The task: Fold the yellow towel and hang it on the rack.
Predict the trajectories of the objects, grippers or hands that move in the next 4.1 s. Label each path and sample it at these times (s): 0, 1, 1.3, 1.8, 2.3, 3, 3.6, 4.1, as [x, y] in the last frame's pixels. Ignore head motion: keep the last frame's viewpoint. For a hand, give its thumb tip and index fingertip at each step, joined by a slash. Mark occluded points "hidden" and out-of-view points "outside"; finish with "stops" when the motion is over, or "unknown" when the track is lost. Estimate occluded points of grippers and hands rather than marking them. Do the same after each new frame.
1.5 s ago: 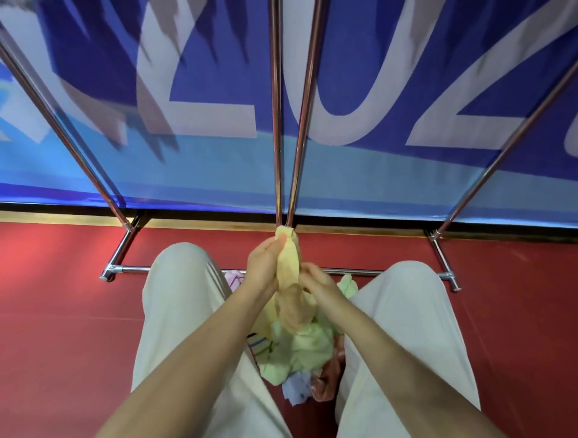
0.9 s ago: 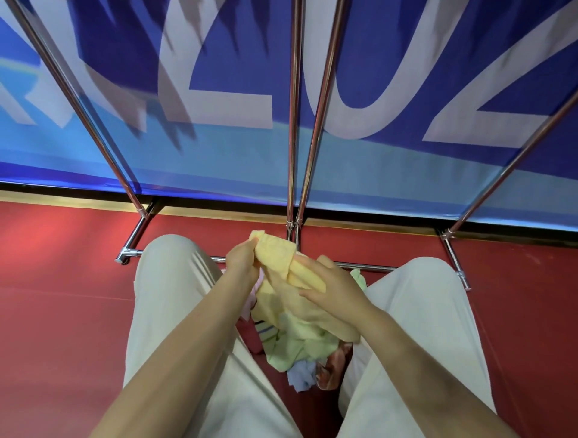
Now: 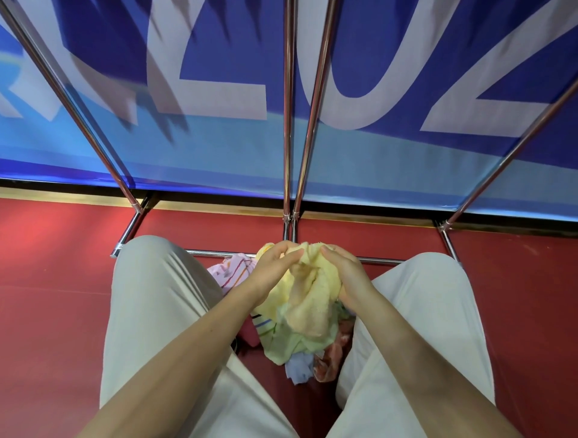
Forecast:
yellow towel: [312, 289] [302, 284] [292, 286] [296, 284] [279, 280] [289, 286] [311, 300] [313, 297]
left hand: [303, 250]/[304, 258] [290, 229]/[296, 231] [298, 235]/[301, 235] [278, 221]/[285, 225] [223, 210]/[227, 211] [217, 229]/[225, 234] [320, 267]/[324, 264] [309, 257]/[311, 265]
right hand: [320, 248]/[312, 251] [314, 257]/[306, 260] [304, 259]/[303, 251] [306, 254]/[305, 257] [316, 277]/[322, 292] [345, 255]/[340, 258] [334, 253]/[326, 255] [327, 256]/[324, 262]

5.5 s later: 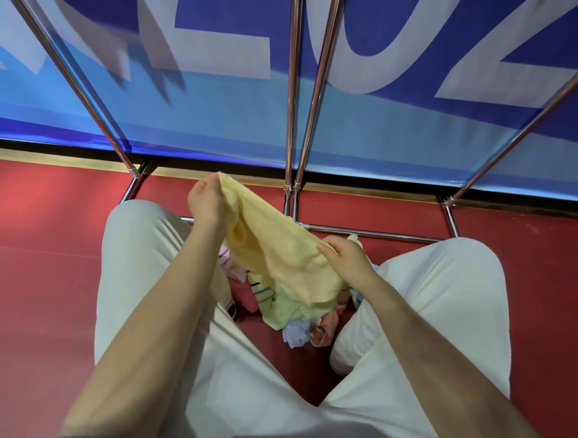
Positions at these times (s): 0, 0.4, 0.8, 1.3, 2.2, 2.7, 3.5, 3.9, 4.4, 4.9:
yellow towel: [275, 246] [274, 247] [299, 258] [298, 277] [298, 258] [306, 257] [301, 259] [304, 257] [303, 263] [304, 263]
left hand: [217, 178]/[226, 182] [207, 178]/[216, 181] [233, 193]/[238, 197] [270, 218]/[276, 213] [293, 211]/[295, 210] [303, 213]/[310, 206] [299, 213]/[308, 202] [304, 213]/[315, 218] [310, 223]/[317, 229] [310, 217]/[314, 227]
right hand: [319, 244]/[320, 254] [334, 238]/[340, 252] [356, 224]/[346, 229] [343, 226]/[331, 221] [312, 225]/[312, 228] [316, 215]/[317, 207] [314, 219]/[315, 220] [317, 218]/[315, 217] [316, 219]/[313, 221] [315, 219]/[315, 225]

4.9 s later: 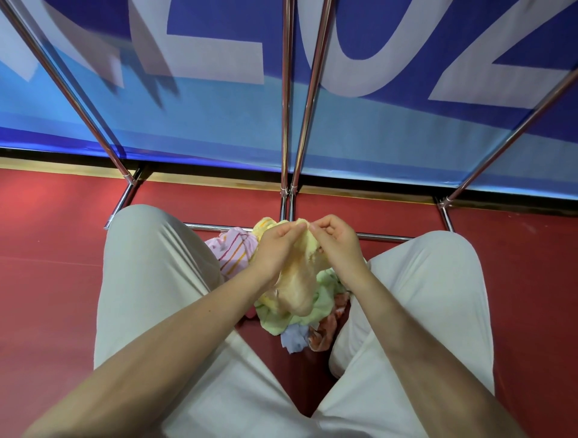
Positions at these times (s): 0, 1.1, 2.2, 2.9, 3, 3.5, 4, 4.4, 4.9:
yellow towel: [300, 269] [252, 246] [249, 242] [250, 243] [263, 240] [304, 241] [310, 249] [309, 255] [309, 246]
left hand: [305, 223]/[310, 232] [190, 183]/[200, 195] [176, 182]/[188, 193] [170, 182]/[182, 190] [175, 182]/[185, 192] [220, 188]/[226, 204] [265, 208]/[274, 211] [296, 210]/[307, 212] [300, 210]/[313, 215]
right hand: [310, 225]/[310, 230] [307, 269]/[322, 277] [322, 246]/[332, 249] [327, 239]/[333, 243] [340, 225]/[348, 231] [386, 208]/[390, 219] [361, 220]/[359, 225] [325, 213]/[325, 224] [319, 213]/[315, 207]

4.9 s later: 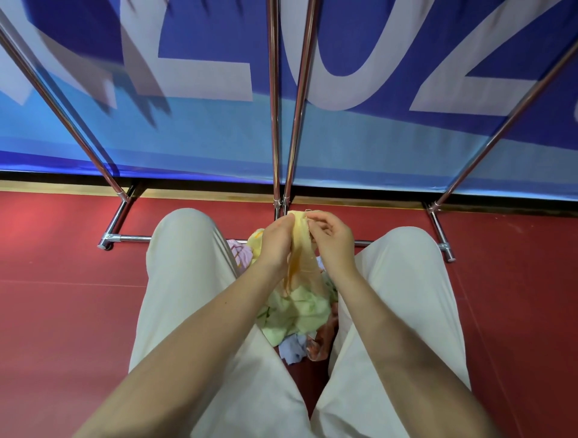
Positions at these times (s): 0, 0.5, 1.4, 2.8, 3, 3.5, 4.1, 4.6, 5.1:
yellow towel: [302, 255] [301, 285] [285, 263] [287, 248] [294, 249] [294, 258] [297, 248] [297, 251] [306, 269]
left hand: [292, 220]/[304, 224] [289, 224]/[297, 232] [270, 210]/[279, 221] [257, 203]/[266, 213] [260, 205]/[267, 220] [277, 215]/[289, 218] [286, 212]/[296, 209] [287, 211]/[297, 212] [303, 221]/[308, 221]
right hand: [310, 222]/[305, 216] [298, 227]/[300, 227] [294, 239]/[296, 236] [317, 223]/[320, 226] [319, 219]/[325, 228] [310, 220]/[311, 225] [297, 220]/[288, 211] [294, 219]/[304, 216] [314, 217]/[305, 233]

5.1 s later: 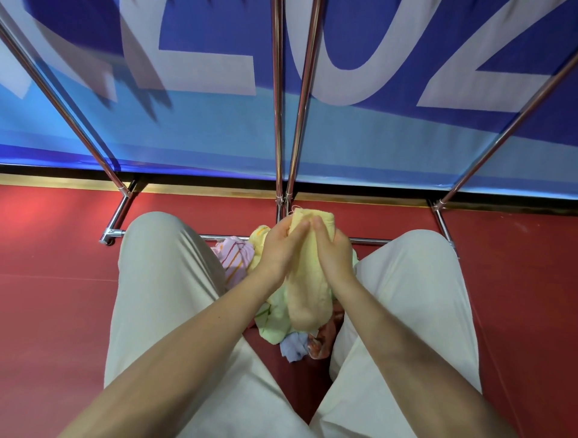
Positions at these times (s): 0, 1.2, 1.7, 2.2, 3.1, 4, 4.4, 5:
yellow towel: [309, 269] [239, 245] [250, 248] [228, 179] outside outside outside outside
left hand: [306, 220]/[312, 220] [185, 191]/[194, 193] [190, 194]/[197, 200] [158, 137]/[165, 142] outside outside outside outside
right hand: [318, 217]/[309, 232] [269, 268]/[267, 259] [278, 246]/[287, 264] [261, 188]/[266, 181] outside outside outside outside

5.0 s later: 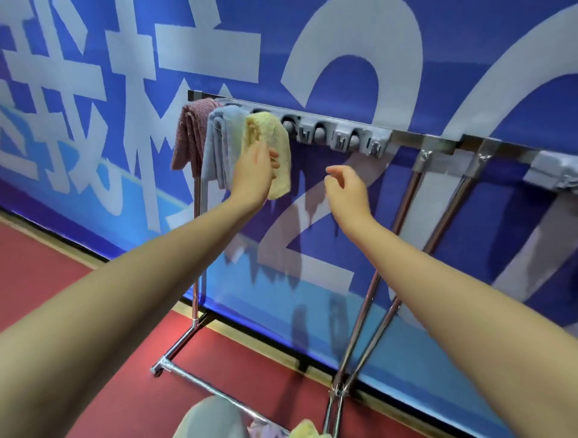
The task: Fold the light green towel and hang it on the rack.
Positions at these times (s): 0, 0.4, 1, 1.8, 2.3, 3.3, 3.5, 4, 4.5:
yellow towel: [271, 149] [279, 168] hidden hidden hidden hidden hidden hidden hidden
left hand: [262, 149]/[277, 159] [355, 301]/[367, 318] outside outside outside outside outside [317, 431]/outside [278, 437]/outside
right hand: [329, 178]/[323, 171] [400, 335]/[395, 346] outside outside outside outside outside outside outside

